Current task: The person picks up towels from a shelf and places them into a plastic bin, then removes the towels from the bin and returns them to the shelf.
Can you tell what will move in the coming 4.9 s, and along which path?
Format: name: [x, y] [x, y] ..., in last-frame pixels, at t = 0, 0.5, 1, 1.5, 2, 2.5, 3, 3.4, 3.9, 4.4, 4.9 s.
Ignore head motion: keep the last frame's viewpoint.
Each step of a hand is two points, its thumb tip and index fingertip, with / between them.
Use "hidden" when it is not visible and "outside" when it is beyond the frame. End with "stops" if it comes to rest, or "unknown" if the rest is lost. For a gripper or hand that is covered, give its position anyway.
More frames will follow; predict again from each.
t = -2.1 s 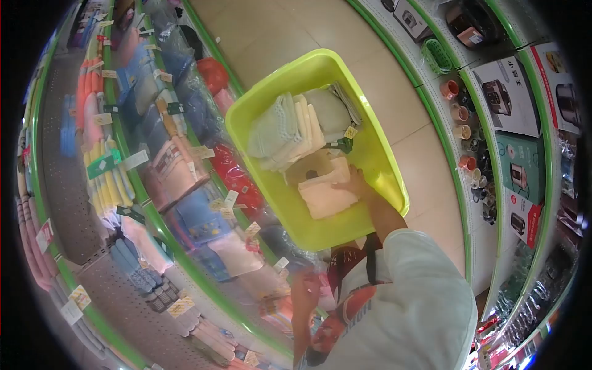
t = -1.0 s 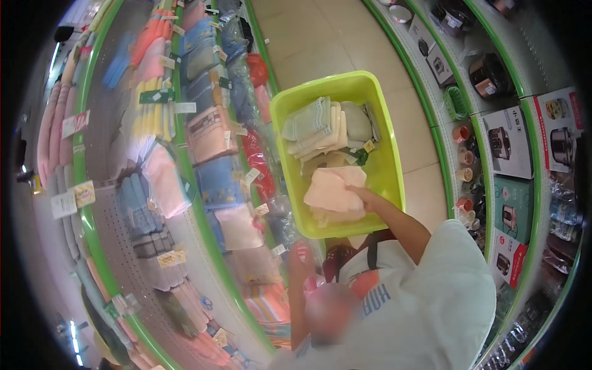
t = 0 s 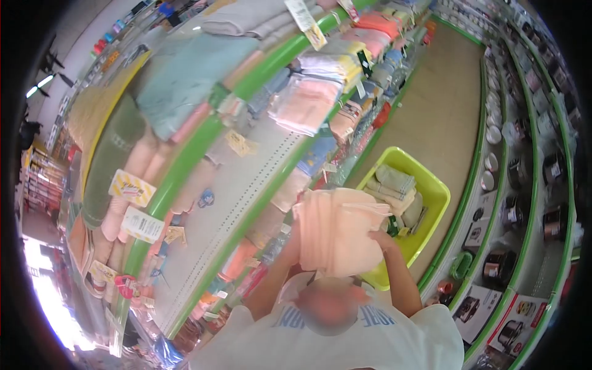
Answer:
stack of peach-pink towels: [339, 231] [268, 152] [260, 147] [267, 143] [271, 134] [256, 152] [255, 155] [260, 153] [266, 143] [254, 143] [253, 147]
left hand: [299, 215]/[316, 213] [221, 163]/[242, 153] [216, 160]/[244, 156] [226, 159]/[241, 157] [231, 149]/[254, 149] [223, 161]/[235, 157] [221, 165]/[212, 154] [252, 122]/[245, 107] [250, 123]/[247, 113] [269, 145]/[257, 121] [274, 140]/[257, 119]
right hand: [363, 235]/[358, 222] [268, 126]/[274, 123] [276, 136]/[291, 113] [302, 149]/[317, 137] [257, 175]/[270, 159] [247, 134]/[246, 112] [231, 165]/[213, 151] [272, 146]/[269, 125] [292, 149]/[295, 127] [404, 203]/[410, 207] [411, 186]/[409, 200]

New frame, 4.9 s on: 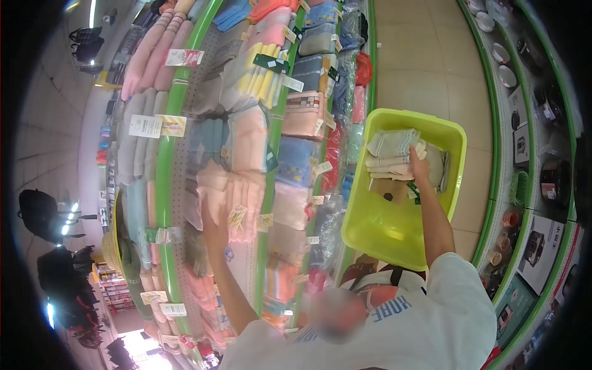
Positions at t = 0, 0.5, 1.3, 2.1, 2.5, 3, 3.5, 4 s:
stack of peach-pink towels: [231, 203] [228, 201] [228, 206] [220, 225] stops
stack of pale green and cream towels: [393, 154] [393, 152] [394, 200] [286, 282] [231, 284] [243, 270] [284, 274] [268, 293]
left hand: [223, 208]/[205, 197] [224, 207]/[206, 197] [264, 231]/[234, 213] [268, 301]/[284, 284] [207, 310]/[211, 297] [223, 297]/[233, 287] [238, 311]/[251, 306] [232, 315]/[239, 302]
right hand: [411, 147]/[420, 158] [403, 136]/[405, 144] [418, 220]/[426, 197] [284, 303]/[275, 262] [217, 276]/[216, 258] [230, 257]/[234, 254] [274, 278]/[270, 273] [265, 269]/[261, 265]

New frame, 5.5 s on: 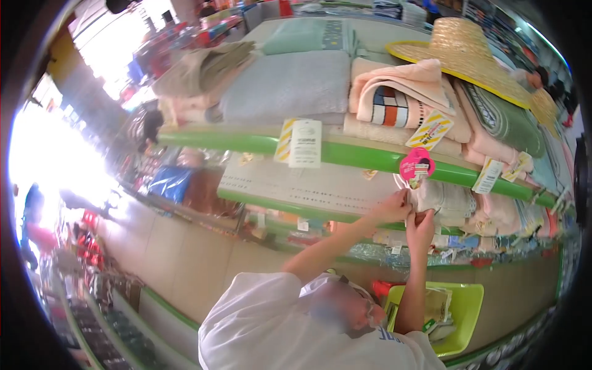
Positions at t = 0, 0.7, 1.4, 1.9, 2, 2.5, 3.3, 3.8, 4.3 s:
brown towels with dark hexagon patch: [433, 305] [433, 305] [436, 303] [441, 305] [446, 301] [393, 221] [366, 199] [356, 207] [363, 200]
left hand: [409, 203]/[407, 190] [397, 283]/[398, 280] [419, 318]/[421, 312] [407, 302]/[407, 293] [425, 301]/[424, 294] [348, 197]/[370, 205] [345, 176]/[344, 167] [333, 190]/[333, 185] [347, 186]/[341, 171]
right hand: [414, 211]/[420, 218] [421, 317]/[420, 319] [432, 309]/[426, 311] [444, 314]/[443, 308] [448, 313]/[446, 305] [387, 258]/[395, 243] [369, 220]/[359, 222] [392, 200]/[391, 203] [393, 196]/[409, 182]

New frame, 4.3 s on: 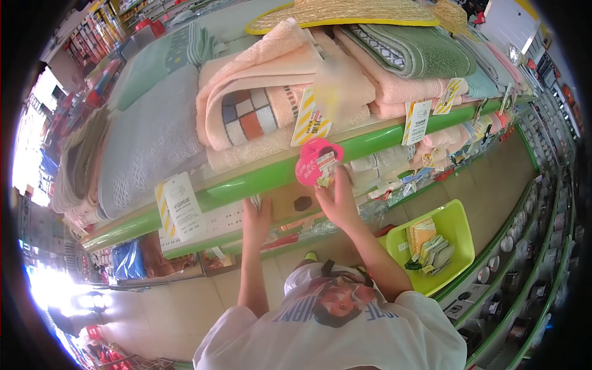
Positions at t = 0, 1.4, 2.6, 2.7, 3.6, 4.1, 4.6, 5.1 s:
brown towels with dark hexagon patch: [291, 202] [310, 186] stops
stack of gray towels: [436, 254] [436, 254] [436, 253] [436, 253] [433, 254] [424, 247] [341, 253] [230, 237]
left hand: [267, 199]/[254, 186] [367, 212]/[364, 197] [398, 260]/[399, 253] [399, 260]/[400, 253] [407, 250]/[406, 249] [389, 235]/[401, 234] [293, 263]/[288, 247] [177, 240]/[179, 218]
right hand: [318, 187]/[328, 163] [423, 258]/[420, 259] [435, 268]/[431, 260] [435, 267]/[432, 259] [453, 270]/[446, 260] [432, 258]/[420, 251] [376, 241]/[359, 230] [237, 220]/[236, 202]

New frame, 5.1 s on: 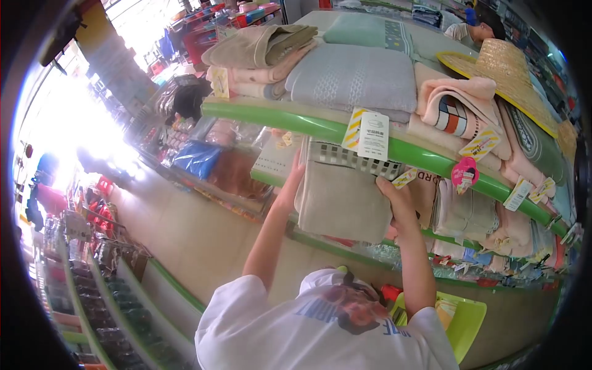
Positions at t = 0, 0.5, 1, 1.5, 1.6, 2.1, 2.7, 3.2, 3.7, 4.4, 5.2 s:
stack of gray towels: [345, 192] [350, 183] [354, 185] [355, 184] [355, 187] [358, 183] stops
stack of towels with orange top: [444, 312] [444, 312] [444, 312] [444, 312] [444, 312] [444, 312] [444, 312] [444, 312] [441, 316] [421, 336] [285, 230]
left hand: [302, 163]/[308, 151] [312, 157]/[318, 155] [325, 157]/[324, 153] [335, 204]/[322, 164] [337, 205]/[326, 170] [332, 204]/[325, 187] [426, 309]/[429, 305] [423, 313]/[433, 293] [424, 315]/[434, 293] [455, 311]/[452, 308] [258, 220]/[266, 213]
right hand: [378, 179]/[376, 169] [380, 165]/[383, 161] [353, 198]/[385, 176] [357, 231]/[366, 215] [346, 230]/[352, 215] [348, 235]/[353, 221] [426, 312]/[426, 308] [435, 329]/[429, 336] [447, 325]/[442, 322] [440, 345]/[438, 334] [300, 243]/[313, 217]

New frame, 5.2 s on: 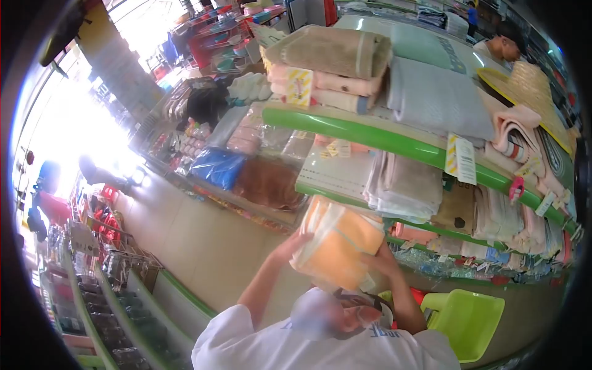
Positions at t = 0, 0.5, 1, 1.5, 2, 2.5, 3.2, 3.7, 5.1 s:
stack of towels with orange top: [337, 243] [334, 176] [336, 174] [339, 158] [346, 167] [346, 167] hidden hidden hidden
lime green plastic bin: [465, 323] [465, 323] [465, 323] [465, 323] [465, 323] [465, 323] [462, 327] [467, 327] [483, 334]
left hand: [311, 235]/[315, 226] [313, 169]/[317, 172] [311, 155]/[318, 155] [313, 151]/[322, 154] [296, 175]/[292, 164] [410, 336]/[409, 328] [429, 331]/[432, 316] [439, 330]/[430, 322] [489, 344]/[491, 335]
right hand: [360, 257]/[368, 229] [352, 208]/[370, 188] [350, 234]/[362, 209] [374, 287]/[379, 274] [387, 354]/[383, 355] outside outside outside [508, 364]/[507, 364]

